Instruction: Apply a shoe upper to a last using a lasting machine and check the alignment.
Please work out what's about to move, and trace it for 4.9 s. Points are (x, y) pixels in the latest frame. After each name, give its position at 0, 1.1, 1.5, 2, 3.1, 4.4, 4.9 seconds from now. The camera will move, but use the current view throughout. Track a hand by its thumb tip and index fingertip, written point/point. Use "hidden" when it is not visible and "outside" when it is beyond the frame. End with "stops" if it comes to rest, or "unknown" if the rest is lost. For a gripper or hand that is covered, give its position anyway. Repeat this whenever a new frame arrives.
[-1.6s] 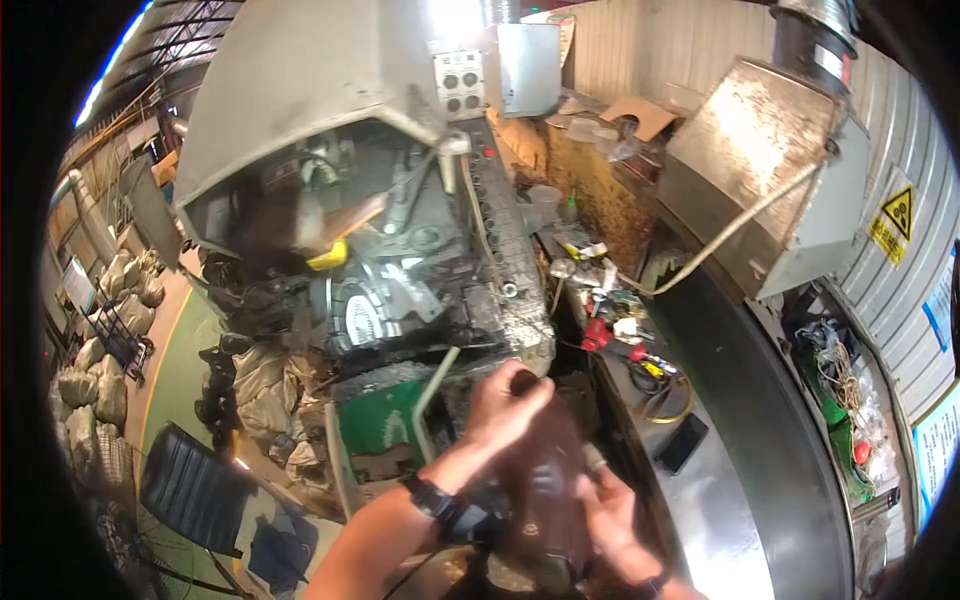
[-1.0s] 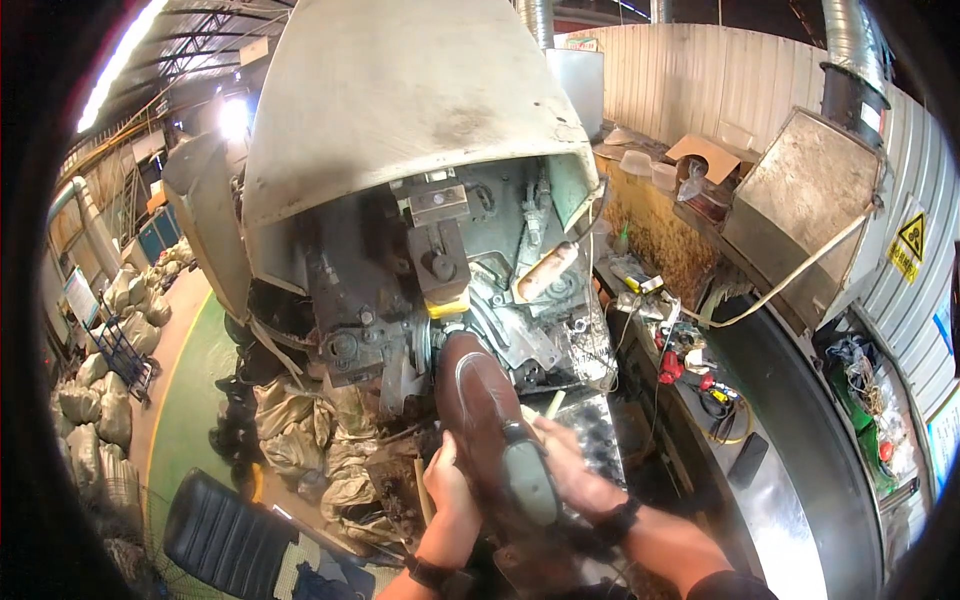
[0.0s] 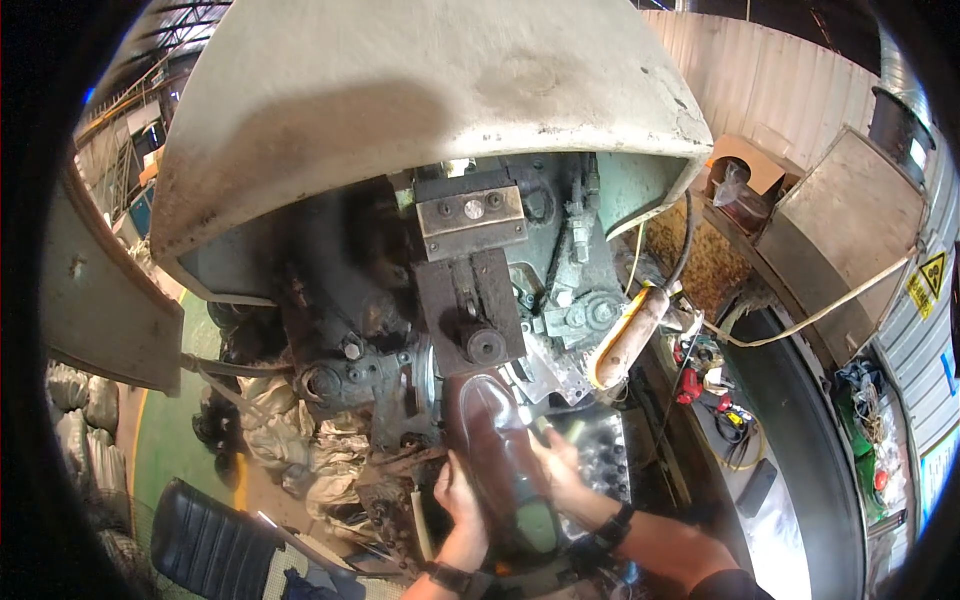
brown leather shoe on green last: (502, 465) (509, 449) (509, 449) (488, 445) (470, 434) (491, 451) (497, 451)
left hand: (449, 452)/(465, 450) (373, 528)/(368, 518) (406, 537)/(388, 552) (502, 506)/(449, 464) (521, 494)/(463, 455) (533, 485)/(485, 469) (539, 484)/(487, 463)
right hand: (527, 432)/(529, 420) (640, 442)/(657, 431) (639, 473)/(645, 459) (562, 502)/(559, 469) (576, 481)/(574, 465) (580, 478)/(576, 466) (585, 475)/(584, 459)

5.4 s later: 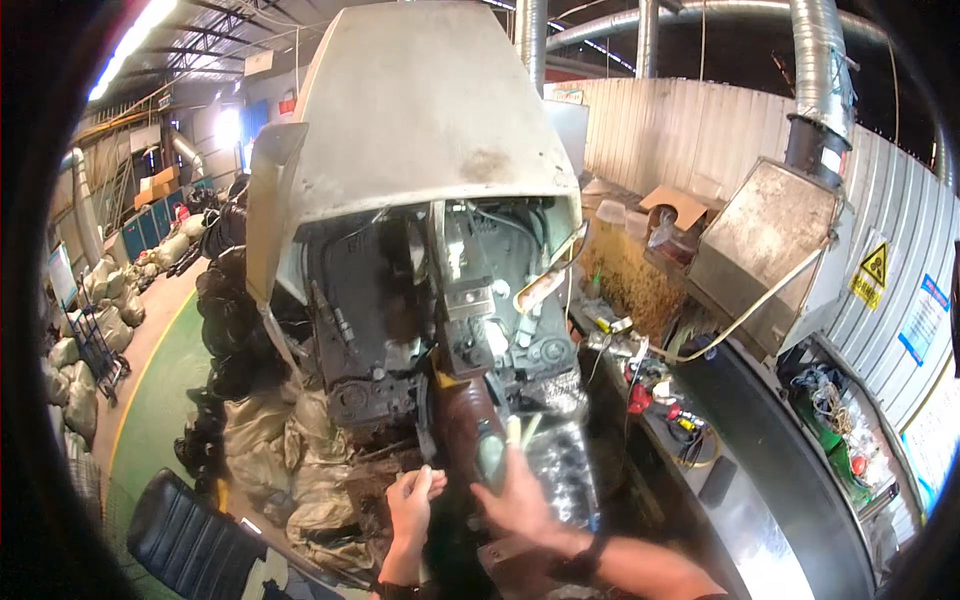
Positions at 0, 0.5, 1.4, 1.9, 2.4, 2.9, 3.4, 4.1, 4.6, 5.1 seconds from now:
brown leather shoe on green last: (471, 427) (539, 516) (751, 516) (826, 571) hidden hidden hidden hidden hidden hidden
brown leather shoe on green last: hidden hidden (718, 352) (718, 352) (718, 352) (718, 352) (712, 357) (705, 363) (763, 478) (760, 481)
left hand: (424, 468)/(437, 472) (487, 470)/(524, 454) (750, 477)/(751, 476) (763, 526)/(762, 521) (724, 513)/(718, 513) (724, 465)/(719, 470) (702, 398)/(704, 384) (681, 369)/(679, 365) (702, 377)/(695, 371) (694, 383)/(686, 377)
right hand: (472, 484)/(513, 434) (604, 494)/(599, 478) (778, 507)/(785, 472) (857, 567)/(869, 567) (719, 543)/(739, 527) outside outside (760, 497)/(765, 486) (762, 500)/(765, 513) (767, 509)/(762, 526)

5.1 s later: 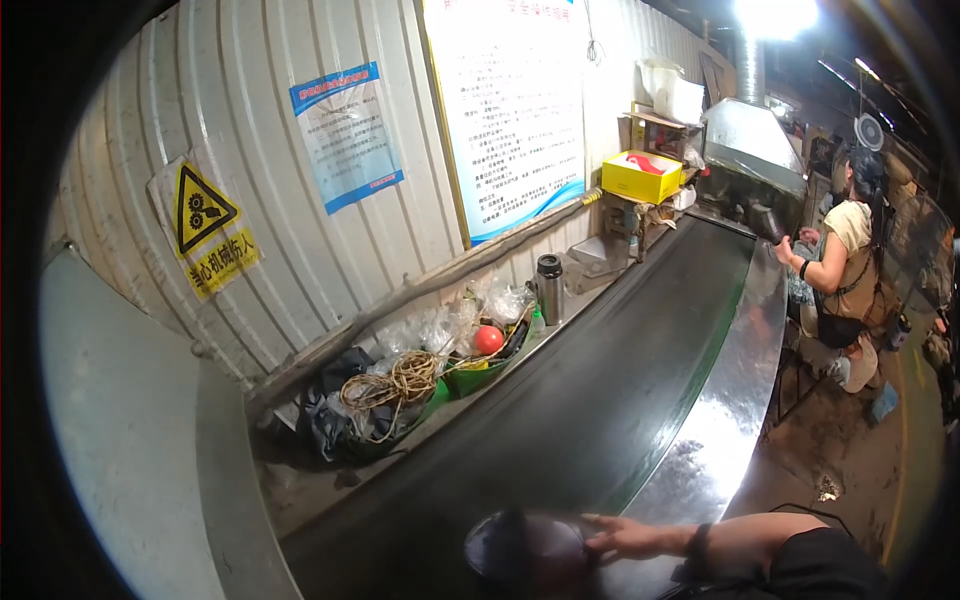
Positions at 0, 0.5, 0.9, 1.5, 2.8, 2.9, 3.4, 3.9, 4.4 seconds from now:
brown leather shoe on green last: (528, 552) (542, 553) (549, 549) (570, 544) (708, 549) (698, 556) (685, 550) (687, 562) hidden
left hand: (341, 599)/outside (335, 592)/(325, 599) outside outside (596, 548)/(608, 543) (595, 546)/(602, 543) (580, 548)/(572, 561) (593, 559)/(582, 568) outside
right hand: (587, 543)/(587, 519) (596, 537)/(598, 516) (606, 532)/(601, 508) (624, 512)/(615, 503) (750, 544)/(734, 521) (744, 554)/(729, 538) (712, 574)/(702, 527) (722, 579)/(708, 542) outside

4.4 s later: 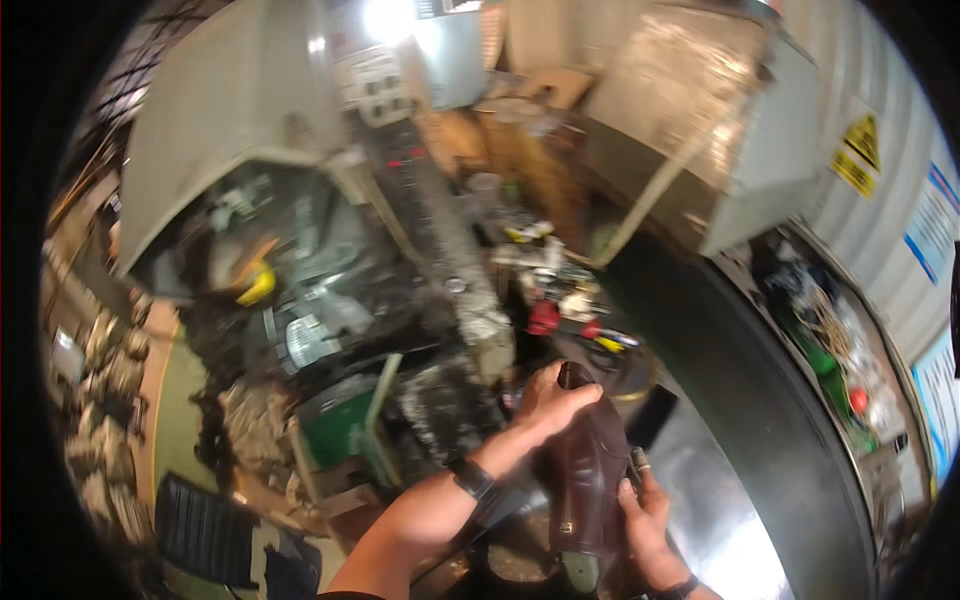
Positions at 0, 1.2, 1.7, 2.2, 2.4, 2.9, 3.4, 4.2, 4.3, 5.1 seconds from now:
brown leather shoe on green last: (585, 472) (289, 376) (308, 384) (310, 388) (307, 388) (311, 385) (311, 385) (311, 385) (311, 385) (305, 379)
left hand: (595, 391)/(583, 378) (300, 392)/(317, 388) (314, 399)/(330, 388) (313, 398)/(330, 390) (310, 395)/(329, 387) (287, 460)/(292, 460) (331, 530)/(337, 532) (304, 454)/(294, 440) (312, 426)/(294, 404) (340, 413)/(294, 383)
right hand: (618, 481)/(630, 455) (351, 378)/(356, 370) (358, 378)/(374, 364) (357, 373)/(382, 361) (353, 371)/(378, 365) (481, 386)/(499, 375) (481, 399)/(511, 373) (408, 412)/(406, 387) (401, 429)/(395, 405) (392, 420)/(392, 405)

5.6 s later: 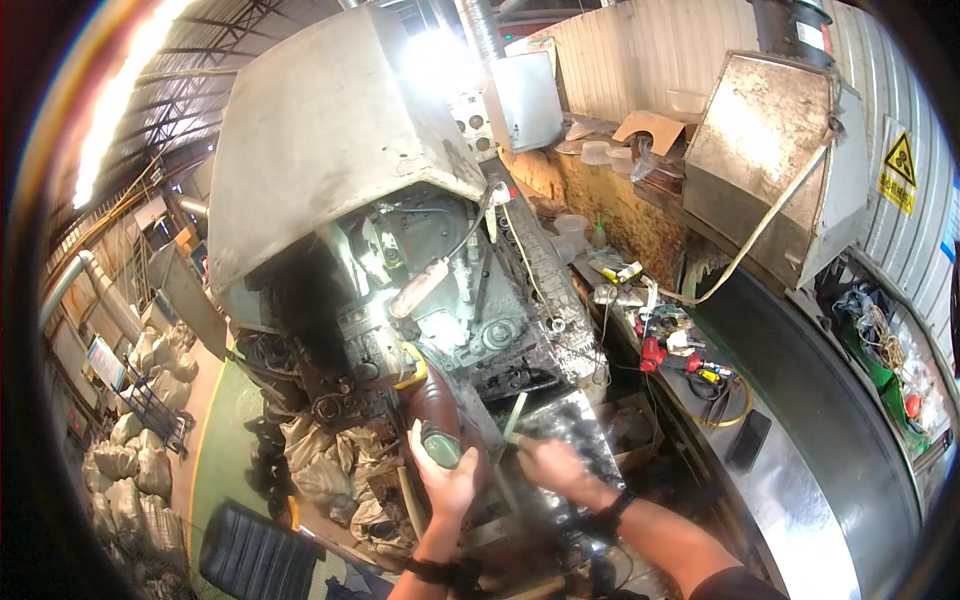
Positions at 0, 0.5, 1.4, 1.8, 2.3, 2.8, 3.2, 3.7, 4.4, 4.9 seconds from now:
brown leather shoe on green last: (434, 415) (431, 414) (432, 415) (437, 422) (413, 440) (503, 557) (826, 551) hidden hidden hidden
left hand: (467, 453)/(417, 423) (467, 452)/(417, 422) (469, 454)/(419, 423) (433, 444)/(425, 425) (401, 455)/(399, 446) (535, 535)/(549, 472) (744, 556)/(761, 493) (680, 518)/(679, 506) (727, 490)/(736, 464) (712, 485)/(716, 426)
right hand: (522, 455)/(520, 442) (522, 454)/(521, 443) (525, 453)/(524, 442) (463, 482)/(494, 415) (470, 460)/(502, 406) (577, 523)/(596, 440) (771, 526)/(796, 467) unknown

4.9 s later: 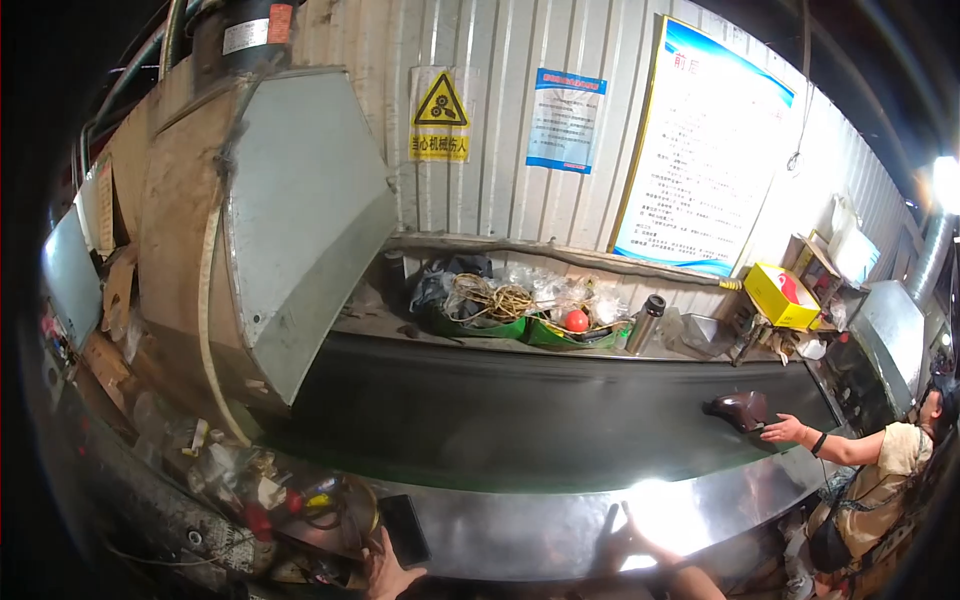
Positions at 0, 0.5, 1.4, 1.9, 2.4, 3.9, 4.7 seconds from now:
right hand: (609, 537)/(623, 505) (589, 530)/(608, 505) (584, 543)/(605, 507) (592, 546)/(609, 506) (593, 552)/(606, 505) (594, 541)/(602, 511) (592, 549)/(604, 508)

